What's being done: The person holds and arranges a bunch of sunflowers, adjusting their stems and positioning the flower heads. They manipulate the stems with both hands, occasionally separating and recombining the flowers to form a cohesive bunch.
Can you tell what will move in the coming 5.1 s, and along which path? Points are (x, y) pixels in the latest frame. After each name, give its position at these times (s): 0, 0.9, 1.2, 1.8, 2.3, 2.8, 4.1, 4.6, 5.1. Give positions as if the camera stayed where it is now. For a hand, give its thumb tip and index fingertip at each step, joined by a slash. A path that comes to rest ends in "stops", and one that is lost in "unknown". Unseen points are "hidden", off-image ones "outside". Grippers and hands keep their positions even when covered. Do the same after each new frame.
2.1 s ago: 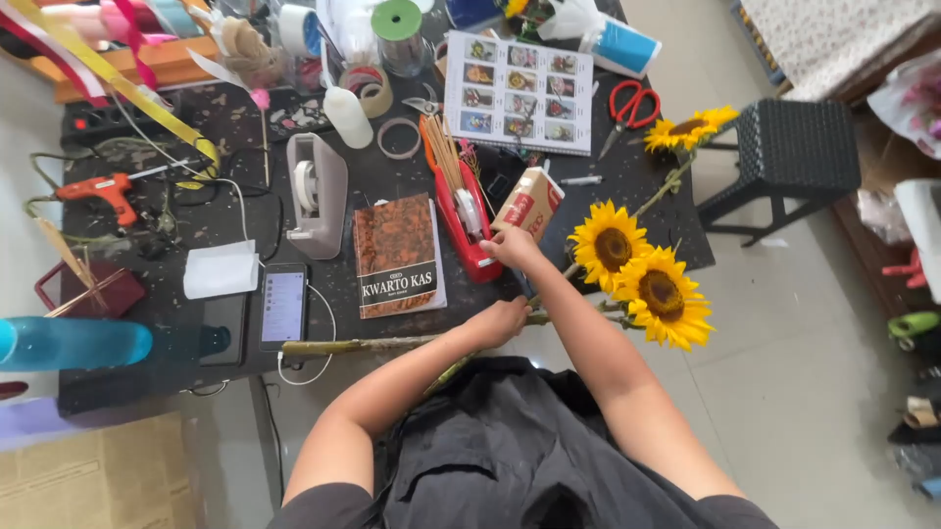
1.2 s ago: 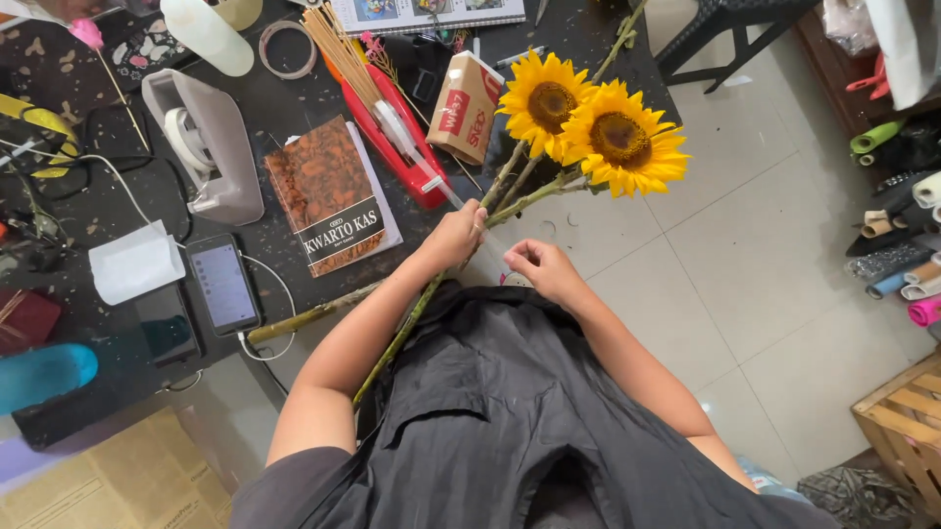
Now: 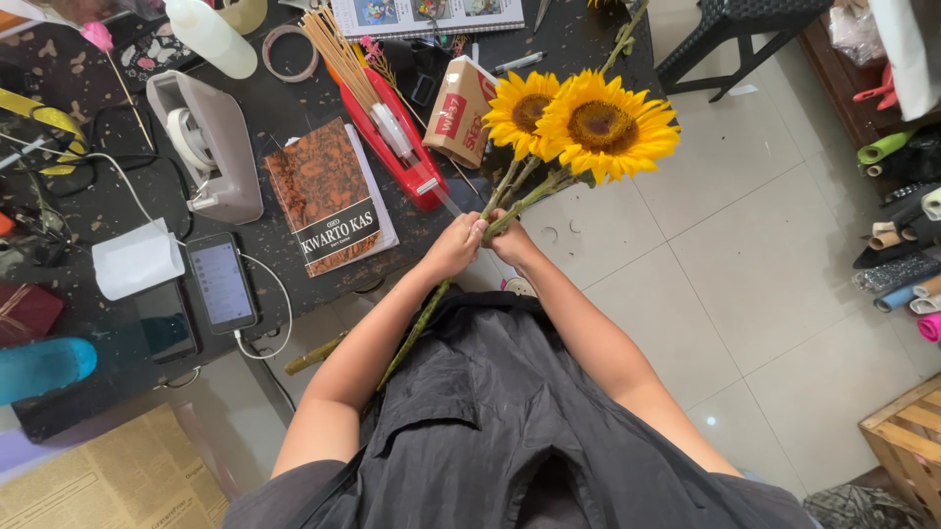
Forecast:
bunch of two sunflowers: (551, 151) (554, 146) (553, 141) (563, 158) (581, 157) (576, 150) (612, 225) (655, 260) (647, 235)
strip of clear tape: (454, 209) (455, 205) (451, 203) (457, 213) (467, 207) (464, 205) (476, 242) (484, 253) (480, 256)
left hand: (480, 220)/(482, 230) (482, 213)/(492, 219) (476, 212)/(481, 218) (458, 214)/(472, 221) (478, 248)/(480, 228) (475, 241)/(474, 227) (443, 189)/(448, 200) (434, 183)/(442, 193) (444, 214)/(442, 217)
right hand: (474, 224)/(479, 222) (480, 230)/(475, 230) (474, 227)/(473, 221) (478, 228)/(478, 221) (488, 220)/(488, 215) (485, 225)/(486, 218) (501, 280)/(501, 274) (533, 314)/(530, 310) (539, 299)/(535, 294)

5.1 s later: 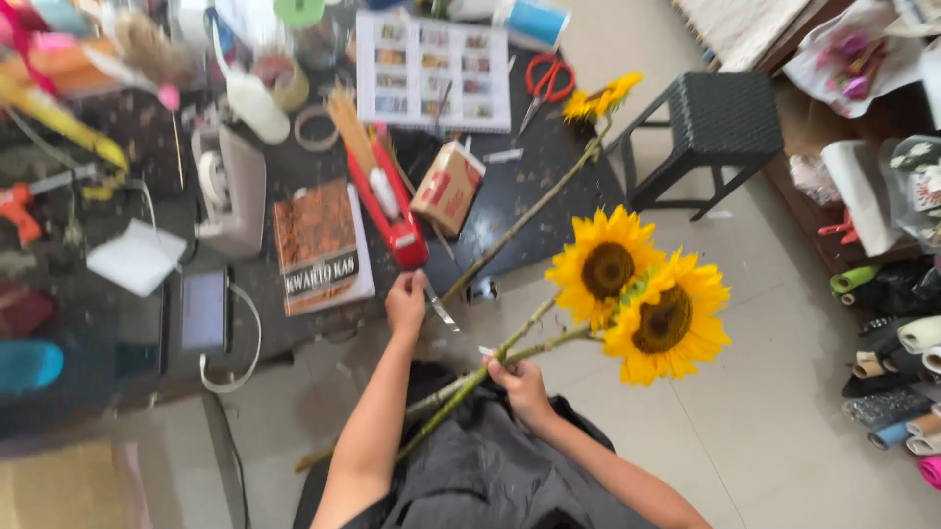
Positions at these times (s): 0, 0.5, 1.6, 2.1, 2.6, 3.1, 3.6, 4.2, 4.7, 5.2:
bunch of two sunflowers: (595, 309) (638, 278) (572, 189) (545, 157) (525, 182) (452, 169) (315, 187) (289, 186) (284, 180) (285, 168)
strip of clear tape: (444, 313) (449, 288) hidden hidden hidden hidden (306, 317) (246, 311) (201, 305) (139, 362)
left hand: (419, 272)/(418, 276) (426, 230)/(420, 232) (417, 285)/(409, 249) (396, 280)/(390, 249) (376, 276)/(360, 264) (343, 292)/(335, 280) (279, 331)/(277, 322) (244, 314)/(248, 303) (242, 310)/(241, 303) (223, 301)/(237, 298)
right hand: (490, 357)/(489, 354) (471, 344)/(475, 329) (406, 274)/(407, 254) (378, 277)/(385, 253) (366, 288)/(367, 244) (346, 270)/(350, 266) (319, 316)/(320, 310) (249, 333)/(273, 337) (182, 342)/(210, 348) (126, 459)/(110, 414)

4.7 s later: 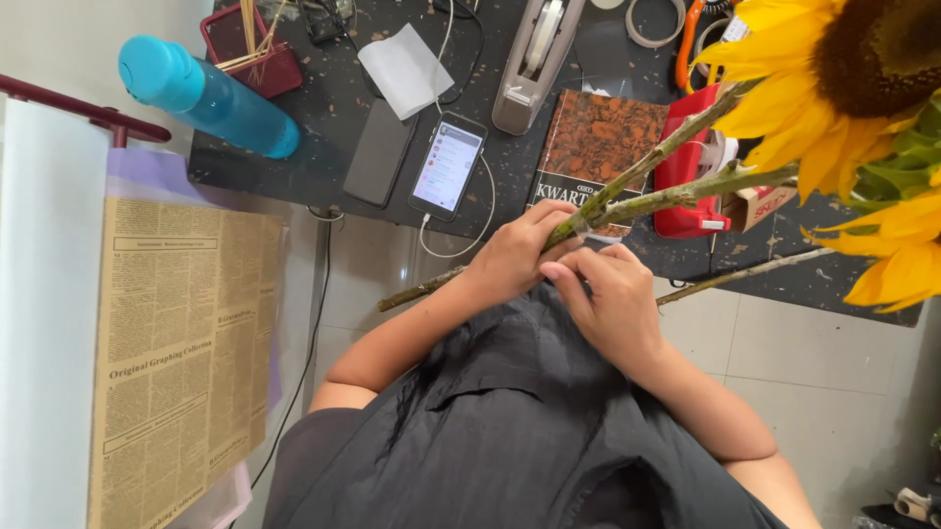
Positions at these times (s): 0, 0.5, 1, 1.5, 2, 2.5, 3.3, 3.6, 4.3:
bunch of two sunflowers: (750, 140) (768, 128) (775, 128) (814, 140) (799, 109) (742, 54) (837, 130) (796, 130) (810, 154)
strip of clear tape: (581, 235) (548, 292) (624, 234) (665, 245) (659, 216) (665, 263) (591, 186) (608, 218) (650, 295)
left hand: (579, 241)/(573, 229) (574, 227)/(577, 225) (596, 244)/(599, 245) (626, 252)/(633, 224) (619, 235)/(628, 194) (590, 216)/(593, 172) (621, 234)/(629, 205) (594, 238)/(595, 218) (604, 259)/(607, 214)
right hand: (547, 265)/(562, 282) (526, 395)/(502, 329) (642, 204)/(668, 151) (674, 190)/(706, 193) (713, 209)/(692, 142) (739, 303)/(724, 302) (543, 114)/(551, 106) (490, 164)/(484, 153) (634, 424)/(622, 428)

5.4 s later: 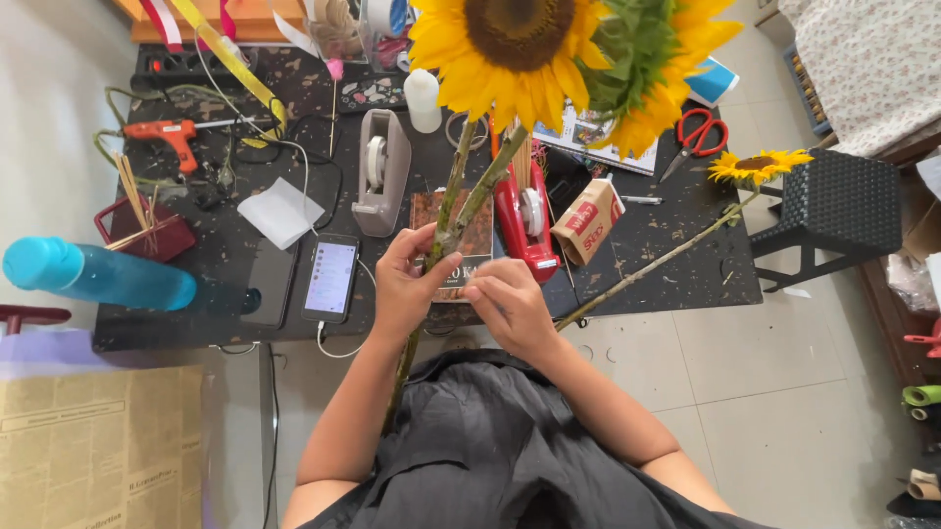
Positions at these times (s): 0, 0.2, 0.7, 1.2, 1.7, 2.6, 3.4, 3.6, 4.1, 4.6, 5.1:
bunch of two sunflowers: (515, 110) (537, 113) (582, 137) (575, 154) (593, 176) (564, 175) (506, 99) (511, 96) (511, 48) outside (774, 149)
strip of clear tape: (456, 250) (464, 236) (477, 247) (488, 256) (492, 253) hidden hidden hidden hidden hidden hidden
left hand: (457, 258)/(434, 223) (472, 249)/(451, 219) (481, 261)/(475, 229) (491, 271)/(485, 250) (478, 242)/(493, 255) (486, 226)/(501, 187) (467, 157)/(473, 121) (462, 147)/(465, 115) (469, 60)/(458, 18) outside (768, 278)/(769, 244)
right hand: (466, 290)/(464, 293) (466, 270)/(462, 276) (435, 266)/(457, 250) (491, 263)/(494, 222) (489, 259)/(496, 237) (470, 266)/(475, 247) (451, 217)/(469, 188) (453, 216)/(467, 191) (452, 126)/(472, 111) outside (798, 267)/(742, 257)

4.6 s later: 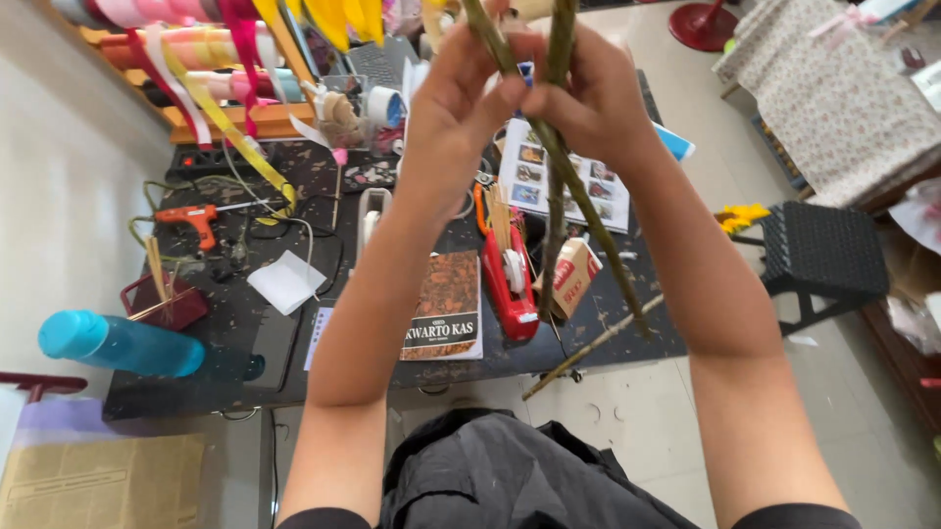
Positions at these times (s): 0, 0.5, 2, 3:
bunch of two sunflowers: (537, 88) (688, 213) (689, 276) (847, 217)
left hand: (530, 85)/(522, 29) (699, 322)/(697, 291) (662, 337)/(667, 318) (857, 223)/(877, 178)
right hand: (517, 100)/(512, 53) (723, 311)/(685, 305) (686, 326)/(668, 332) unknown

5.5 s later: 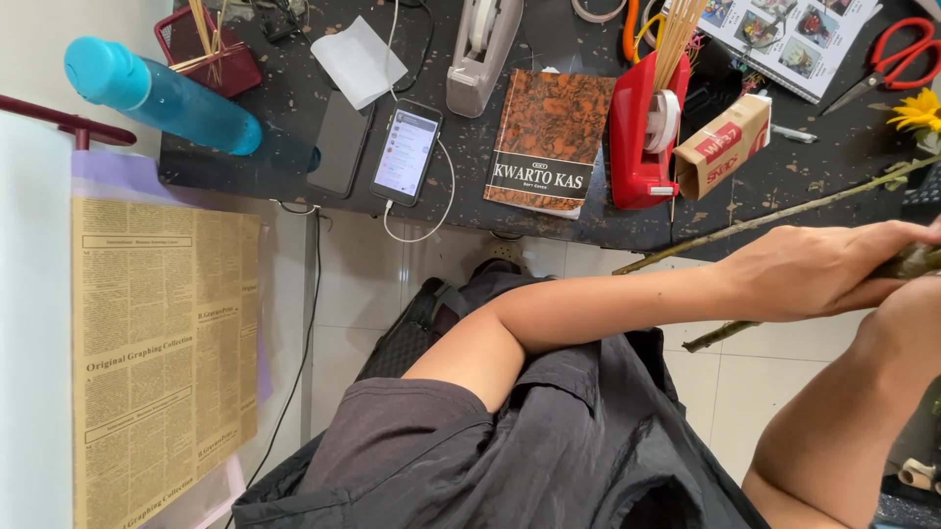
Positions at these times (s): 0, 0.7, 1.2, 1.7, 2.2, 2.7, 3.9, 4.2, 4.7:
bunch of two sunflowers: (912, 262) (911, 169) (887, 78) outside (925, 43) outside outside outside outside
strip of clear tape: hidden hidden (803, 214) (856, 188) (902, 212) outside (892, 244) (845, 236) (908, 239)
left hand: (900, 288)/(933, 233) (845, 238)/(844, 193) (825, 194)/(818, 164) (837, 188)/(836, 163) (741, 152)/(777, 155) (861, 230)/(861, 209) (913, 307)/(909, 291) (894, 298)/(893, 282) (884, 275)/(890, 256)
right hand: outside/(920, 239) (845, 247)/(899, 185) (808, 224)/(828, 213) (811, 227)/(814, 262) (757, 158)/(768, 173) (796, 402)/(786, 375) (897, 224)/(797, 194) (842, 190)/(813, 188) outside

